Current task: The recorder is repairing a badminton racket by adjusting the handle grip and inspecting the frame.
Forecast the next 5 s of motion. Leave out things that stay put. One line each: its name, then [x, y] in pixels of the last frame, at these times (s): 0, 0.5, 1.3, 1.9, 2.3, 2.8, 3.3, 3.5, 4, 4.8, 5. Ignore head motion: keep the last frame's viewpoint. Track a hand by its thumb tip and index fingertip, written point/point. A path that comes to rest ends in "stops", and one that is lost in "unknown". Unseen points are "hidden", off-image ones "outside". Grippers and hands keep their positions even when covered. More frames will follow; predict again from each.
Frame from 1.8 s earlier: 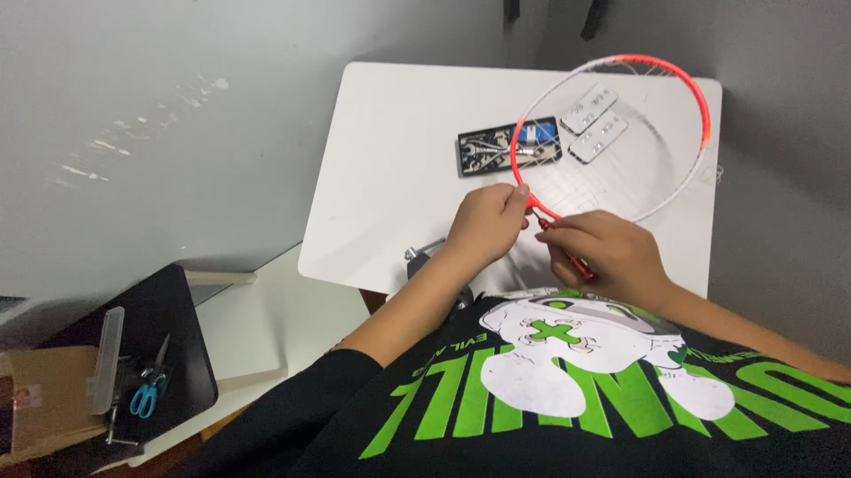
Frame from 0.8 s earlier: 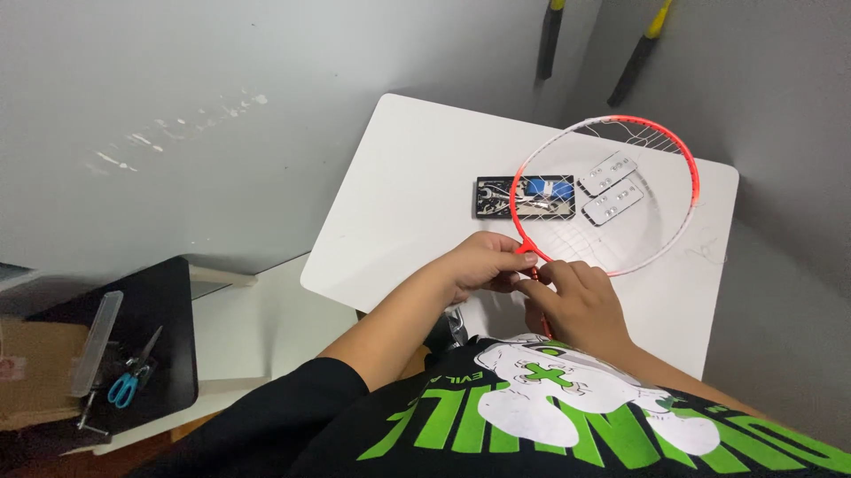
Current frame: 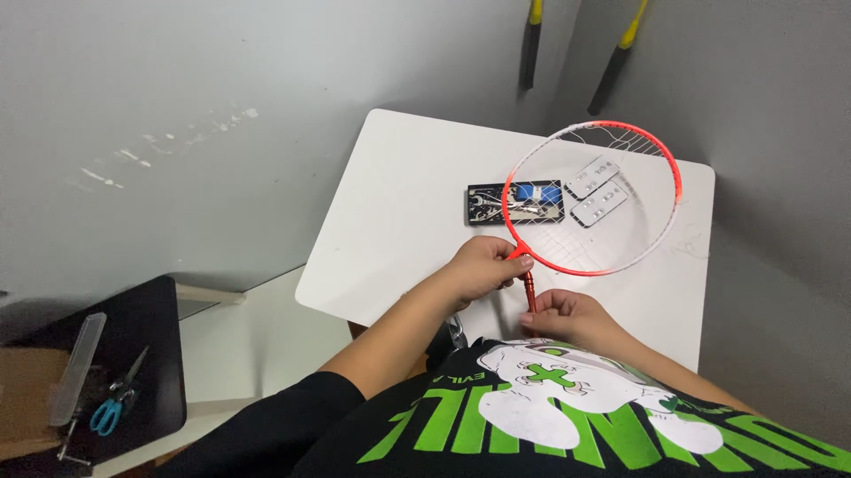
orange and white badminton racket: [521, 248] [514, 247] [508, 253] [502, 255] [503, 261] [500, 264] [499, 260] [500, 259] [499, 256] [508, 250] [508, 253]
red metal precision screwdriver: [532, 303] [514, 304] [502, 306] [500, 307] [513, 309] [501, 309] [493, 311] [486, 313] [488, 312] [484, 307] [477, 304]
left hand: [533, 262]/[524, 271] [518, 261]/[513, 267] [512, 271]/[507, 271] [503, 268]/[501, 273] [508, 277]/[505, 283] [503, 278]/[502, 285] [501, 275]/[499, 281] [504, 273]/[497, 279] [512, 271]/[501, 279] [518, 264]/[501, 274] [515, 264]/[501, 273]
right hand: [527, 320]/[532, 318] [518, 310]/[499, 307] [507, 311]/[493, 309] [500, 307]/[476, 300] [502, 296]/[486, 304] [507, 294]/[489, 302] [495, 295]/[498, 304] [493, 291]/[490, 305] [493, 293]/[489, 299] [492, 284]/[484, 291] [491, 283]/[479, 288]

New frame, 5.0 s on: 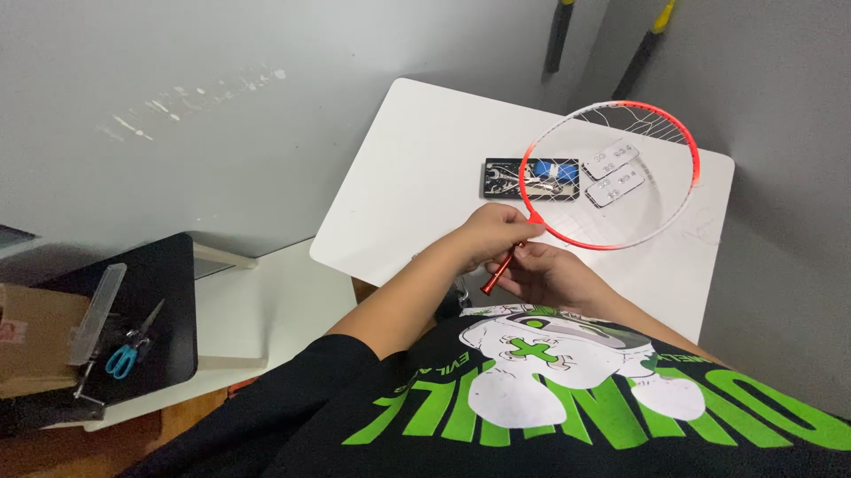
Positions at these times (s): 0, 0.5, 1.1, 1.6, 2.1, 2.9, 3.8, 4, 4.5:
orange and white badminton racket: [536, 219] [532, 216] [534, 210] [527, 209] [522, 205] [509, 201] stops
red metal precision screwdriver: [501, 268] [512, 270] [530, 267] [541, 267] [517, 267] [472, 234] [456, 218] stops
left hand: [543, 230]/[526, 240] [537, 230]/[530, 234] [534, 226]/[531, 231] [536, 224]/[529, 233] [519, 211]/[526, 225] [489, 209]/[495, 213] [440, 203]/[437, 238] [440, 215]/[440, 237] [440, 230]/[436, 213]
right hand: [516, 248]/[504, 253] [520, 251]/[521, 258] [536, 251]/[521, 248] [534, 252]/[526, 255] [521, 252]/[506, 261] [473, 231]/[467, 222] [491, 193]/[481, 199] [492, 196]/[482, 200] [495, 196]/[484, 205]

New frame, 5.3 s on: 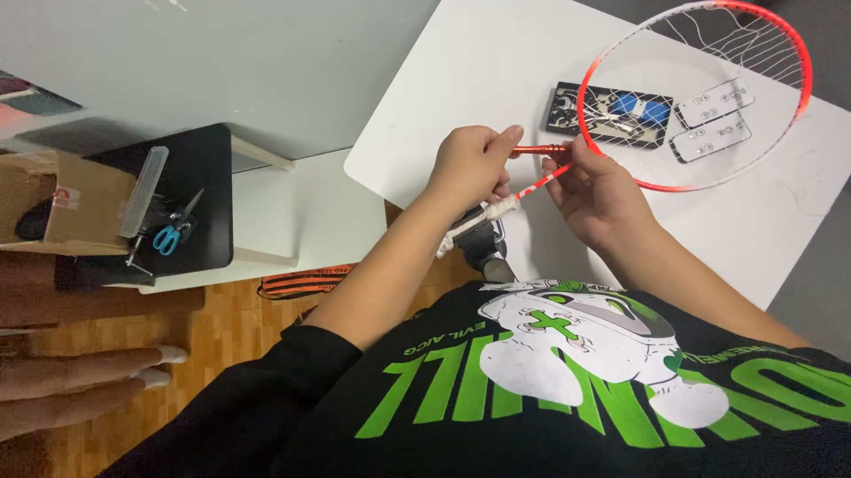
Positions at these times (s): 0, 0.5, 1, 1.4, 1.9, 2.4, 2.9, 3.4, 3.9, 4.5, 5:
orange and white badminton racket: [592, 153] [589, 153] [590, 152] [585, 151] [586, 154] [587, 151] [587, 152] [585, 152] [590, 161] [557, 160] [593, 185]
red metal precision screwdriver: [529, 150] [528, 150] [530, 153] [530, 154] [529, 154] [530, 153] [530, 151] [525, 149] [420, 188] [288, 217] [298, 203]
left hand: [521, 136]/[513, 159] [521, 137]/[512, 161] [525, 142]/[517, 154] [528, 150]/[521, 155] [524, 147]/[521, 150] [533, 148]/[529, 149] [538, 147]/[534, 140] [539, 157]/[535, 144] [418, 200]/[424, 186] [287, 217]/[268, 201] [295, 201]/[281, 189]
right hand: [581, 140]/[571, 149] [579, 141]/[569, 150] [578, 139]/[566, 148] [574, 140]/[564, 148] [573, 142]/[562, 150] [577, 140]/[564, 148] [577, 139]/[564, 148] [575, 138]/[563, 144] [518, 203]/[500, 223] [484, 233]/[510, 235] [498, 253]/[517, 245]

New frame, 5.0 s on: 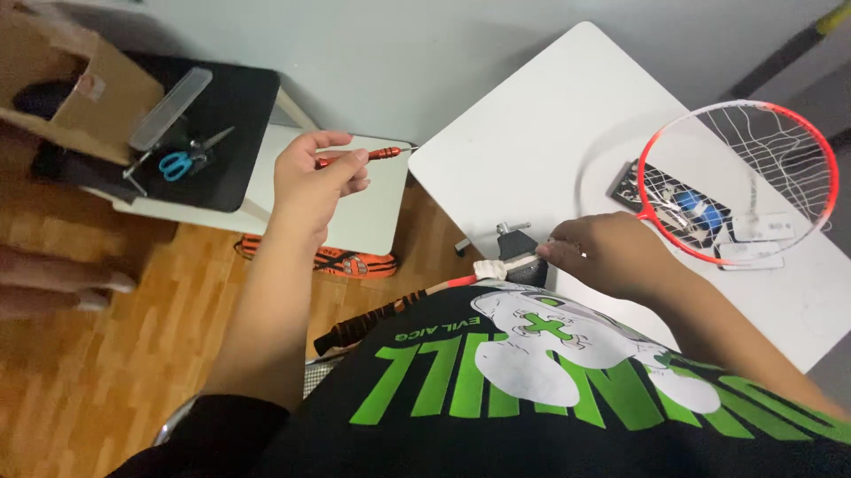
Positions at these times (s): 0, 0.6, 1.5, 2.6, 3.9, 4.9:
orange and white badminton racket: [648, 212] [699, 328] [676, 312] [663, 308] [672, 295] [666, 301]
red metal precision screwdriver: [362, 157] [404, 169] [439, 203] [437, 174] [443, 185] [447, 183]
left hand: [362, 154]/[348, 139] [411, 160]/[385, 133] [439, 195]/[436, 195] [440, 163]/[433, 147] [457, 179]/[442, 184] [461, 182]/[445, 184]
right hand: [541, 253]/[555, 253] [588, 271]/[611, 299] [464, 222]/[464, 213] [452, 213]/[459, 207] [456, 222]/[461, 223] [481, 239]/[488, 240]

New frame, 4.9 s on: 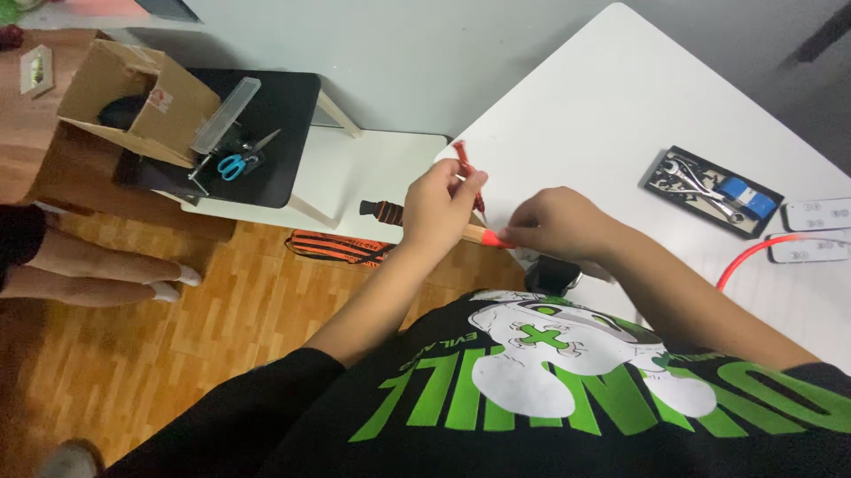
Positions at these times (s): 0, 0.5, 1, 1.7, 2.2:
red metal precision screwdriver: [471, 179] [496, 188] [503, 193] [531, 199] [544, 191]
left hand: [485, 178]/[469, 180] [511, 189]/[494, 188] [521, 200]/[503, 192] [543, 211]/[523, 198] [548, 202]/[540, 180]
right hand: [507, 236]/[514, 236] [518, 241]/[520, 239] stops

